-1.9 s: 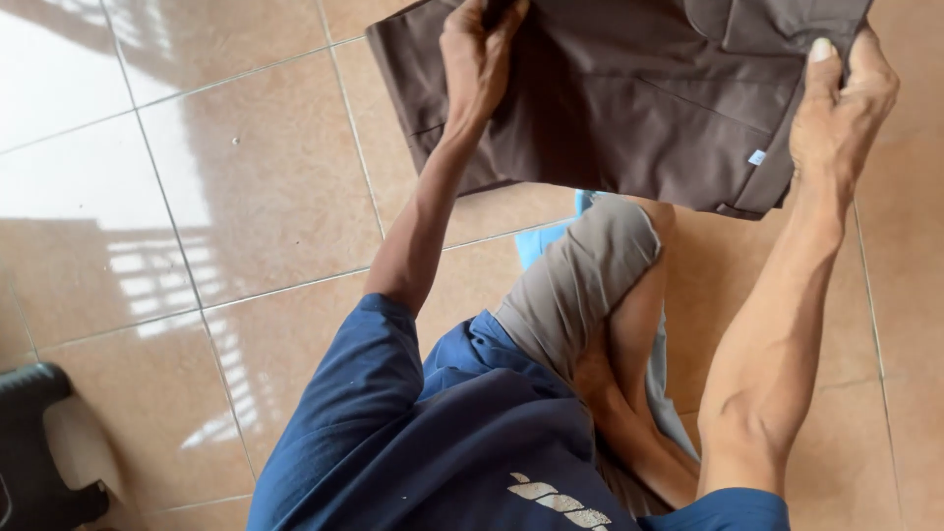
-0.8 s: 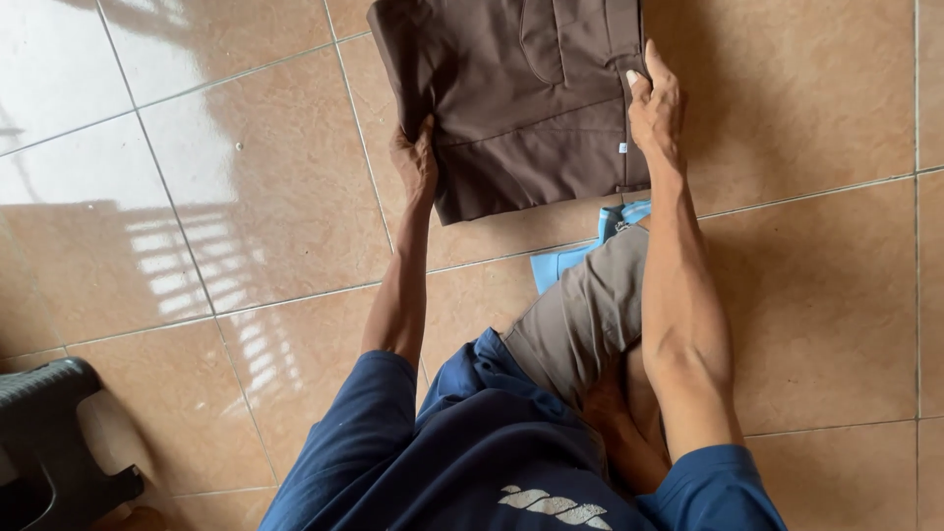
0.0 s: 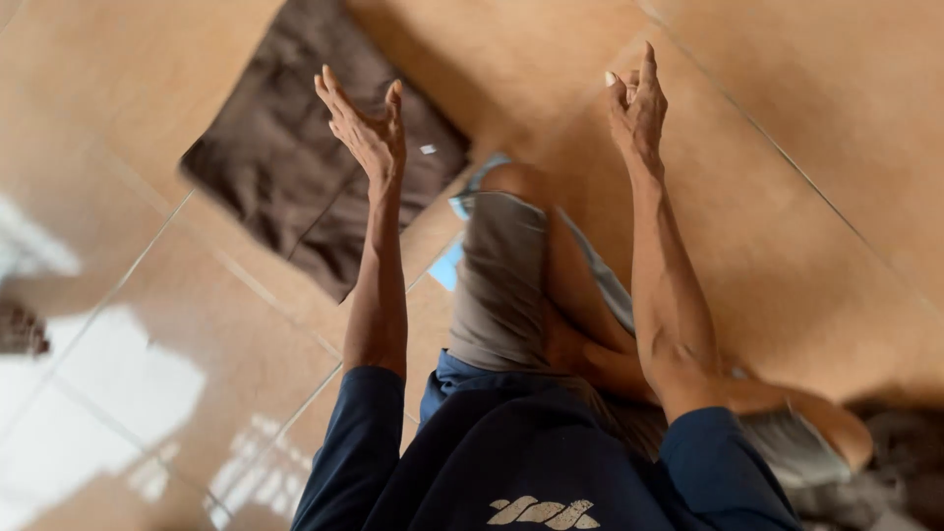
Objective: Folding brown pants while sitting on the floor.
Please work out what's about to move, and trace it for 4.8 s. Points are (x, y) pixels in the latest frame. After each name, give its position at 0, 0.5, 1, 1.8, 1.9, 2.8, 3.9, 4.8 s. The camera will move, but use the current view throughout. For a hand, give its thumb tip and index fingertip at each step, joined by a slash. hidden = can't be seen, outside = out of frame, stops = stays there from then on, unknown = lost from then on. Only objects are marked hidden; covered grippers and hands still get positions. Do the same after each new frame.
brown pants: hidden hidden hidden outside outside outside outside (693, 279)
left hand: (400, 83)/(328, 71) (880, 146)/(865, 65) outside outside outside outside outside (646, 274)/(619, 257)
right hand: (611, 79)/(647, 43) outside outside outside outside outside outside (618, 397)/(628, 375)

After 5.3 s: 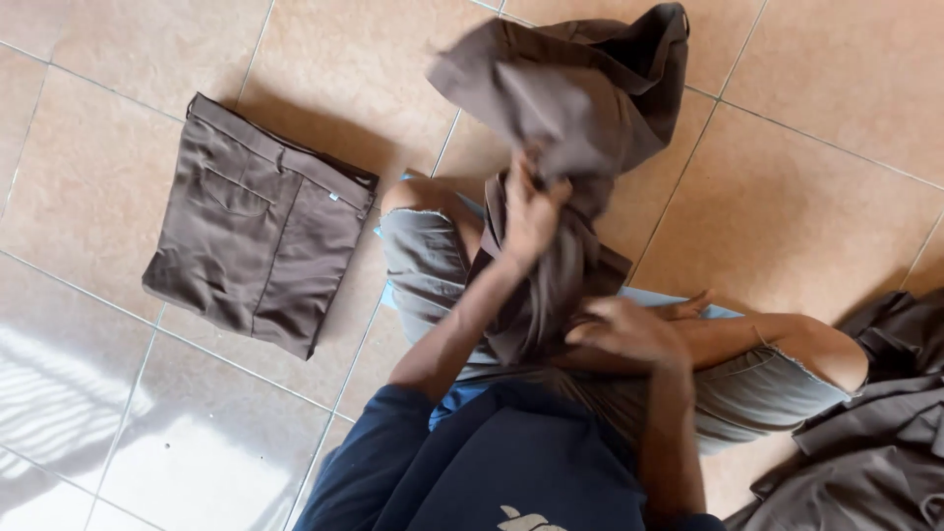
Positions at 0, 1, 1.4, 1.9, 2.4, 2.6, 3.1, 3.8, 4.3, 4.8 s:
brown pants: (563, 162) (642, 178) (661, 171) (627, 156) (619, 169) (618, 162) (623, 171) (632, 189) (631, 182) (636, 175)
left hand: (566, 190)/(547, 139) (509, 148)/(510, 129) (567, 241)/(584, 199) (542, 135)/(568, 90) (657, 206)/(663, 141) (689, 230)/(708, 177) (690, 247)/(704, 217) (656, 186)/(665, 178) (655, 144)/(658, 133) (654, 128)/(658, 134)
right hand: (573, 343)/(584, 333) (661, 271)/(683, 250) (701, 136)/(752, 93) (710, 210)/(717, 180) (709, 205)/(724, 180) (698, 234)/(702, 215) (706, 249)/(703, 234) (783, 217)/(762, 212) (700, 261)/(686, 234) (697, 269)/(695, 221)

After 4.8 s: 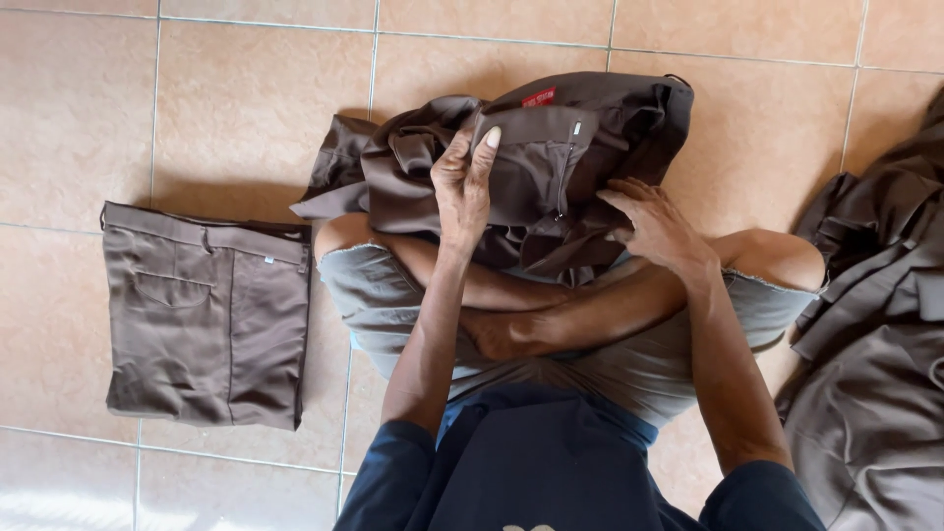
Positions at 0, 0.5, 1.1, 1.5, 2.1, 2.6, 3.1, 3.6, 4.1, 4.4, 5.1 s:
brown pants: (519, 170) (510, 166) (504, 156) (493, 165) (479, 183) (464, 176) (504, 164) (610, 113) (599, 112) (603, 117) (578, 119)
left hand: (500, 130)/(508, 133) (486, 138)/(494, 144) (435, 98)/(450, 111) (596, 187)/(607, 162) (570, 204)/(585, 174) (544, 166)/(532, 133) (608, 103)/(600, 73) (428, 179)/(424, 183) (396, 173)/(386, 181) (393, 178)/(389, 180) (387, 172)/(380, 178)
right hand: (614, 236)/(597, 192) (606, 240)/(595, 197) (657, 186)/(651, 188) (624, 220)/(621, 207) (623, 218)/(622, 195) (573, 235)/(564, 221) (485, 201)/(478, 180) (667, 197)/(679, 166) (710, 139)/(758, 125) (709, 130)/(729, 56) (578, 202)/(586, 179)

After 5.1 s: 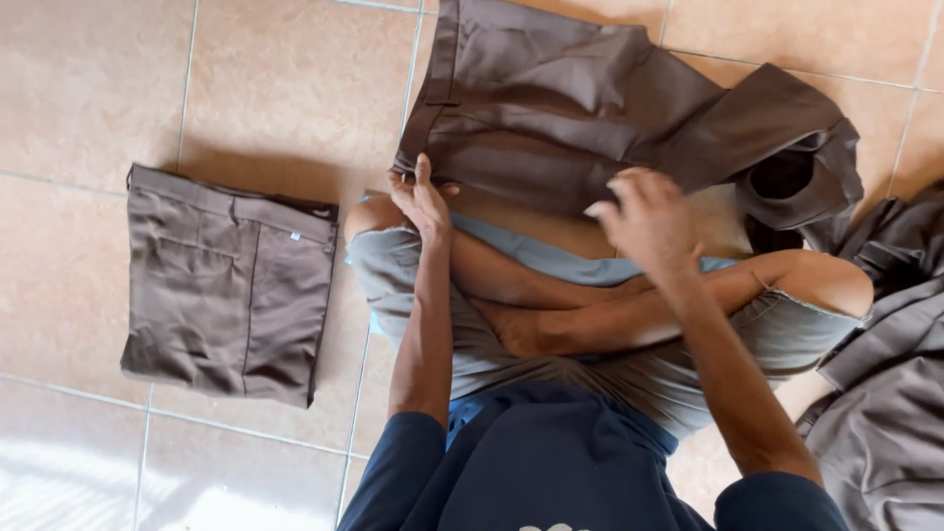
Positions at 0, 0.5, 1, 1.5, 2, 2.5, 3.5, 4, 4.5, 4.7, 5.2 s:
brown pants: (619, 121) (622, 116) (625, 113) (628, 126) (615, 128) (605, 129) (538, 142) (583, 123) (570, 113) (571, 115) (571, 122)
left hand: (419, 158)/(410, 163) (423, 153)/(417, 158) (415, 143)/(411, 146) (406, 146)/(399, 151) (402, 146)/(388, 153) (604, 182)/(613, 151) (420, 72)/(434, 17) (396, 62)/(408, 11) (425, 177)/(436, 169) (425, 176)/(431, 173) (491, 202)/(492, 164)
right hand: (609, 206)/(622, 183) (648, 177)/(648, 160) (636, 165)/(638, 135) (660, 163)/(662, 170) (663, 190)/(659, 190) (641, 162)/(633, 165) (617, 204)/(627, 198) (786, 140)/(784, 98) (703, 205)/(702, 205) (683, 208)/(686, 213) (684, 170)/(691, 202)

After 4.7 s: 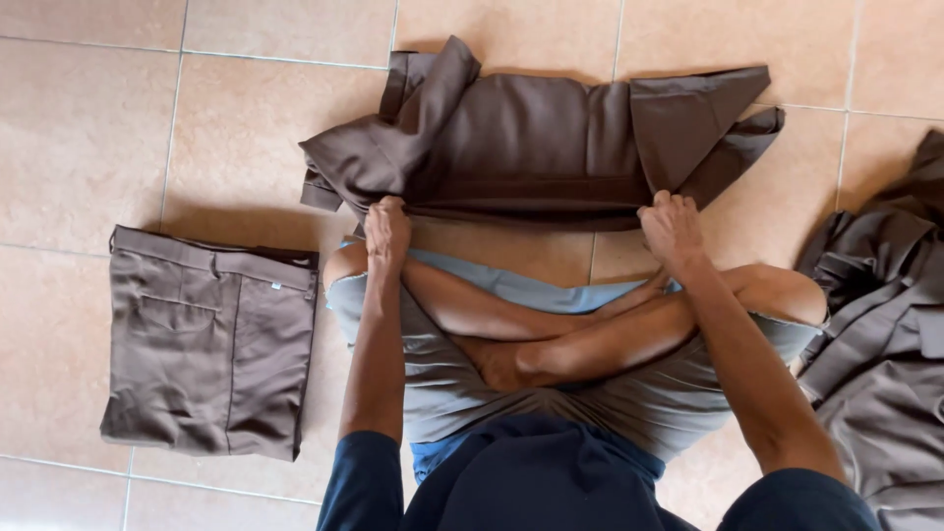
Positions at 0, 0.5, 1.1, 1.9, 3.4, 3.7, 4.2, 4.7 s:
brown pants: (531, 143) (530, 150) (517, 144) (512, 152) (485, 153) (486, 157) (477, 159) (466, 158)
left hand: (398, 211)/(403, 207) (463, 231)/(460, 194) (479, 209)/(479, 189) (519, 183)/(504, 166) (466, 194)/(437, 155) (502, 192)/(499, 180) (547, 260)/(562, 230) (511, 232)/(506, 198)
right hand: (647, 222)/(651, 227) (640, 187)/(652, 216) (612, 192)/(646, 173) (640, 193)/(668, 161) (643, 182)/(663, 176) (635, 162)/(625, 183) (550, 208)/(558, 167) (675, 128)/(679, 117)

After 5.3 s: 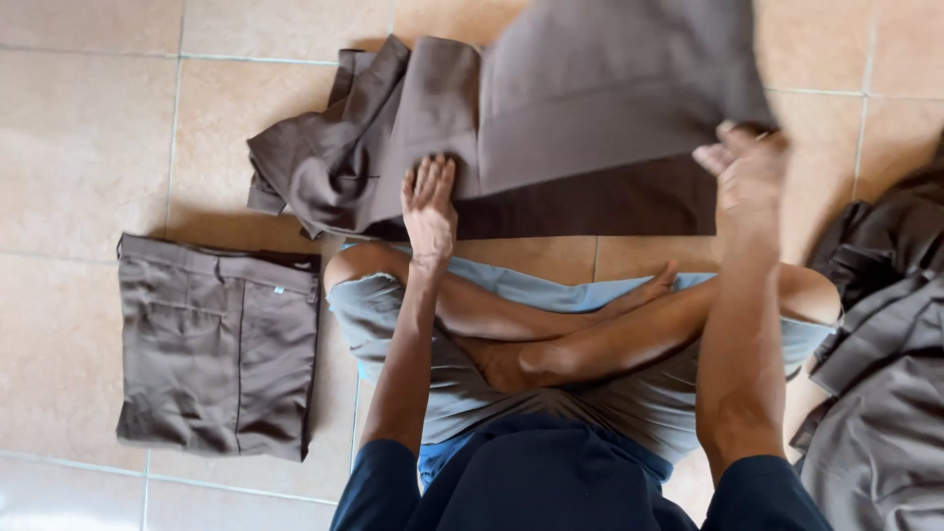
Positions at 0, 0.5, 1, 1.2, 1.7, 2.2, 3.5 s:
brown pants: (494, 140) (497, 146) (488, 152) (490, 151) (487, 150) stops
left hand: (441, 191)/(450, 161) (472, 215)/(486, 201) (476, 232)/(481, 204) (479, 235)/(481, 205) (486, 205)/(475, 202) (500, 175)/(488, 140) (499, 200)/(477, 165)
right hand: (731, 127)/(738, 127) (719, 189)/(722, 192) (706, 193)/(722, 196) (714, 199)/(716, 204) (707, 203)/(717, 204) (495, 172)/(501, 132) (689, 183)/(704, 185)

